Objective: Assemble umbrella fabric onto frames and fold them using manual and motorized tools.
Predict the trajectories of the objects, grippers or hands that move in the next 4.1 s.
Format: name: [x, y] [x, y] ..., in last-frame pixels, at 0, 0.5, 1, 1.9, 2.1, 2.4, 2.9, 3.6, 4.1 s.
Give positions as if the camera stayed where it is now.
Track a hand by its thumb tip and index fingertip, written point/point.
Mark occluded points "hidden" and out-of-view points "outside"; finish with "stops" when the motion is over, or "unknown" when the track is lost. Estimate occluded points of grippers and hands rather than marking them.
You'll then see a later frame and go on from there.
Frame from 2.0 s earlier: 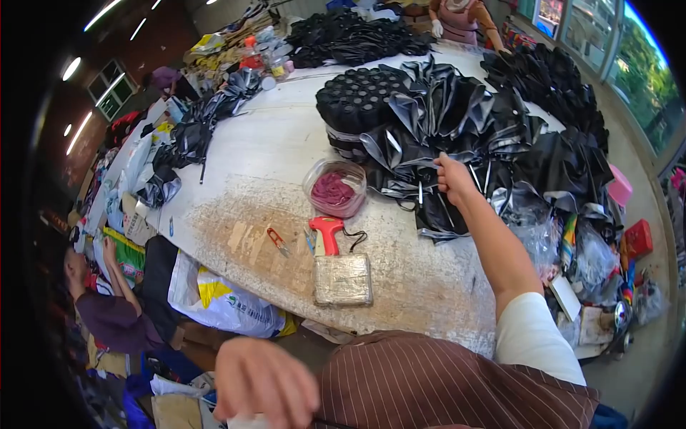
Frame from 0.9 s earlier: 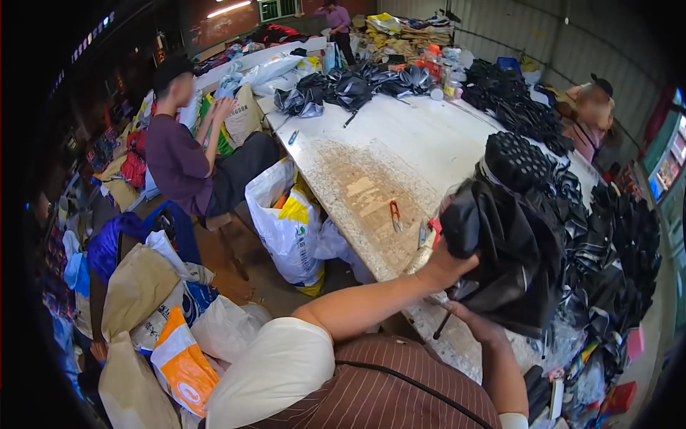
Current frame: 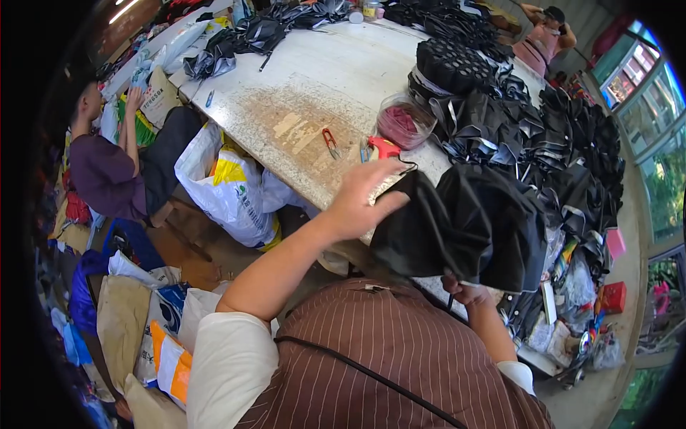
black folding umbrella with silver lining: [463, 227] [468, 238] [489, 189] [474, 224] [460, 219] [466, 218] [478, 185] [486, 201] [459, 224]
left hand: [402, 196]/[402, 169] [431, 217]/[424, 196] [433, 210]/[435, 184] [451, 241]/[464, 231] [473, 297]/[490, 240] [437, 182]/[432, 164] [391, 211]/[398, 184] [421, 205]/[418, 198] [399, 176]/[396, 169]
right hand: [463, 257]/[463, 262] [476, 252]/[476, 247] [476, 236]/[474, 240] [468, 240]/[478, 221] [461, 250]/[473, 229] [467, 242]/[476, 223] [482, 222]/[480, 208] [493, 220]/[475, 202] [461, 251]/[472, 232]

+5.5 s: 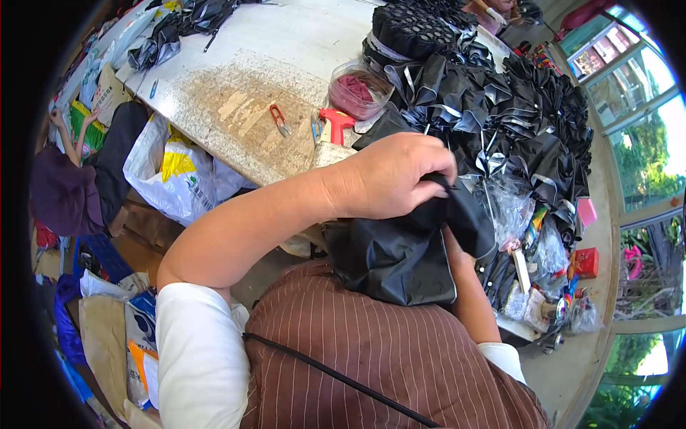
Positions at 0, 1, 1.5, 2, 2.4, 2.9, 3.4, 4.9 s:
black folding umbrella with silver lining: [409, 231] [428, 207] [400, 218] [446, 160] [340, 183] [385, 169] [370, 224] [412, 207]
left hand: [432, 188]/[451, 172] [376, 192]/[372, 190] [345, 196]/[355, 205] [355, 198]/[396, 232] [304, 142]/[331, 138] [306, 147]/[341, 121] [353, 225]/[354, 194] [430, 221]/[463, 152]
right hand: [438, 180]/[428, 172] [454, 228]/[453, 212] [470, 199]/[471, 187] [463, 191]/[466, 183] [358, 238]/[357, 223] [389, 245]/[379, 222] [435, 226]/[436, 201] [386, 260]/[375, 225]

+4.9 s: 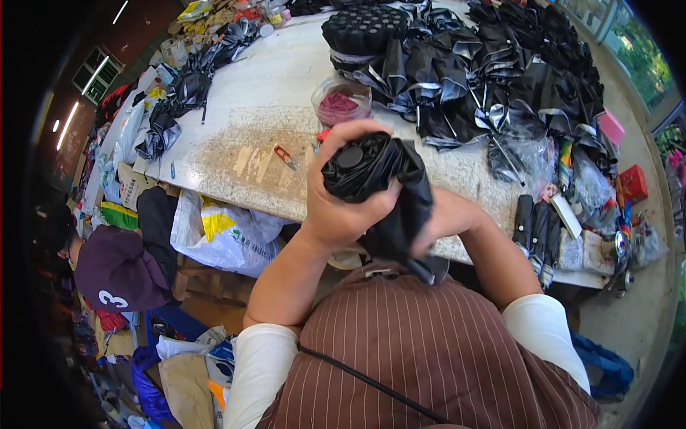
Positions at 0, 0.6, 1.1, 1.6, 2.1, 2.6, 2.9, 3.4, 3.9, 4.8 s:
black folding umbrella with silver lining: [384, 193] [383, 185] [365, 187] [357, 214] [358, 199] [383, 179] [367, 167] [403, 179] [394, 183] [401, 220]
left hand: [397, 201]/[394, 127] [393, 160]/[374, 94] [362, 164]/[352, 129] [334, 179]/[322, 143] [402, 200]/[398, 114] [395, 173]/[388, 141] [380, 156]/[375, 128] [380, 136]/[387, 129] [373, 141]/[383, 137] [391, 185]/[394, 187]
right hand: [384, 249]/[371, 220] [415, 258]/[393, 240] [394, 232]/[399, 205] [416, 232]/[421, 234] [406, 285]/[370, 242] [411, 221]/[407, 190] [447, 169]/[437, 158] [416, 194]/[411, 186] [378, 235]/[376, 250] [420, 215]/[417, 211]

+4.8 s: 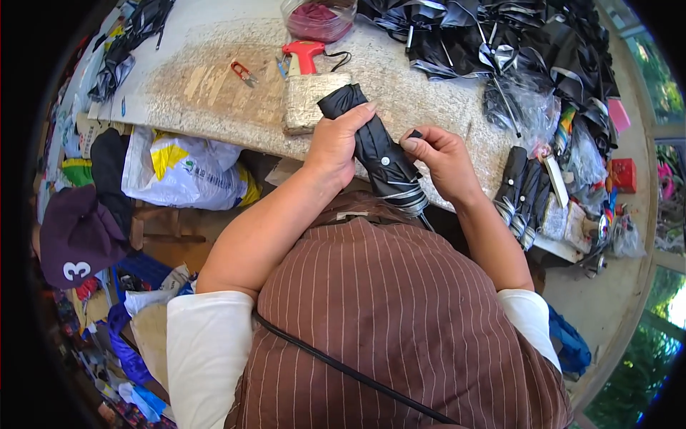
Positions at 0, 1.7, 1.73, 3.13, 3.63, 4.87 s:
black folding umbrella with silver lining: [375, 150] [440, 142] [438, 143] [504, 171] stops
black folding umbrella with silver lining: [573, 73] [573, 73] [573, 73] [578, 60] [632, 79] [347, 48]
left hand: [371, 108]/[374, 111] [454, 125]/[449, 115] [459, 123]/[454, 117] [400, 119]/[404, 122] [367, 117]/[373, 118] [341, 84]/[337, 58]
right hand: [403, 149]/[400, 143] [470, 406]/[472, 408] [459, 378]/[463, 377] [552, 95]/[547, 96] [591, 81]/[587, 77] [378, 147]/[358, 133]

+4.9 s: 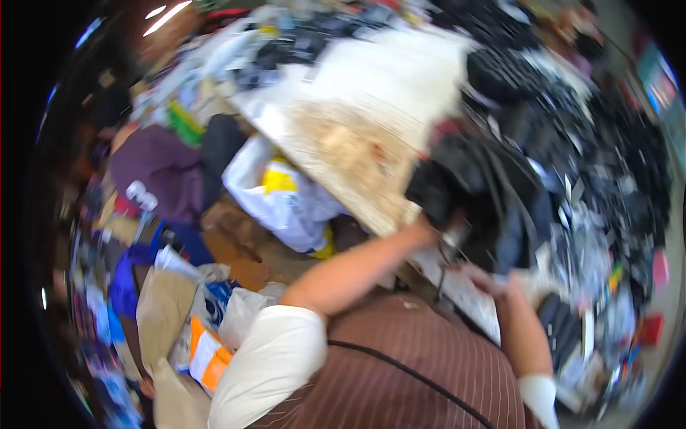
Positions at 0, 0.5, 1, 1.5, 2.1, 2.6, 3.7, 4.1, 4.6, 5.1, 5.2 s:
black folding umbrella with silver lining: [482, 202] [496, 199] [510, 247] [514, 251] [486, 242] [511, 236] [526, 233] [501, 237] [463, 259] [463, 281] [452, 291]
left hand: [456, 211]/[460, 188] [445, 246]/[449, 243] [441, 254]/[438, 247] [445, 267]/[435, 255] [471, 291]/[469, 257] [437, 219]/[442, 213] [460, 240]/[461, 228] [468, 298]/[461, 269] [486, 299]/[492, 287] [513, 276]/[547, 248] [532, 312]/[619, 197]
right hand: [464, 270]/[452, 253] [478, 260]/[481, 264] [490, 286]/[490, 270] [505, 272]/[522, 242] [496, 258]/[493, 235] [502, 277]/[511, 254] [510, 261]/[529, 241] [510, 268]/[526, 250] [508, 265]/[516, 254] [487, 257]/[480, 251] [491, 253]/[482, 246]

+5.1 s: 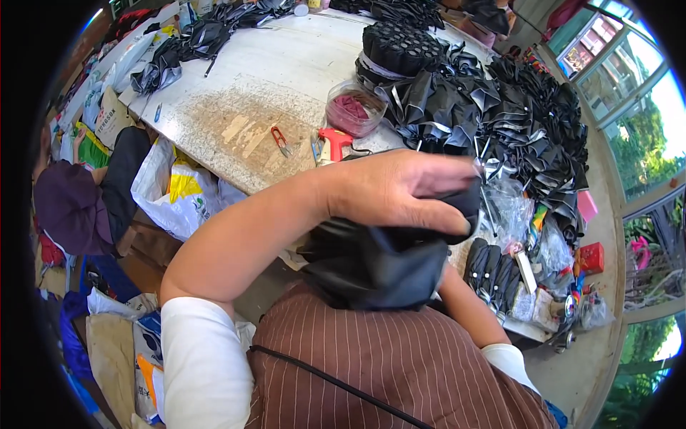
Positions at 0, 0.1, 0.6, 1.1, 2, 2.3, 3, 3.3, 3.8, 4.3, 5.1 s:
black folding umbrella with silver lining: [388, 241] [379, 257] [406, 203] [431, 217] [481, 236] [477, 241] [442, 237] [449, 211] [365, 164] [382, 174] [346, 187]
left hand: [442, 212]/[469, 182] [482, 210]/[535, 110] [450, 325]/[446, 332] [364, 44]/[390, 8] [428, 202]/[421, 201] [433, 237]/[415, 230] [354, 218]/[354, 212] [322, 227]/[347, 210] [306, 139]/[330, 127] [346, 136]/[373, 125] [338, 208]/[340, 167]
right hand: [406, 217]/[398, 213] [409, 212]/[399, 207] [442, 201]/[422, 188] [456, 171]/[416, 140] [481, 210]/[451, 203] [460, 244]/[436, 234] [435, 268]/[421, 254] [426, 258]/[415, 241] [380, 239]/[387, 210] [389, 230]/[407, 187] [407, 331]/[407, 325]

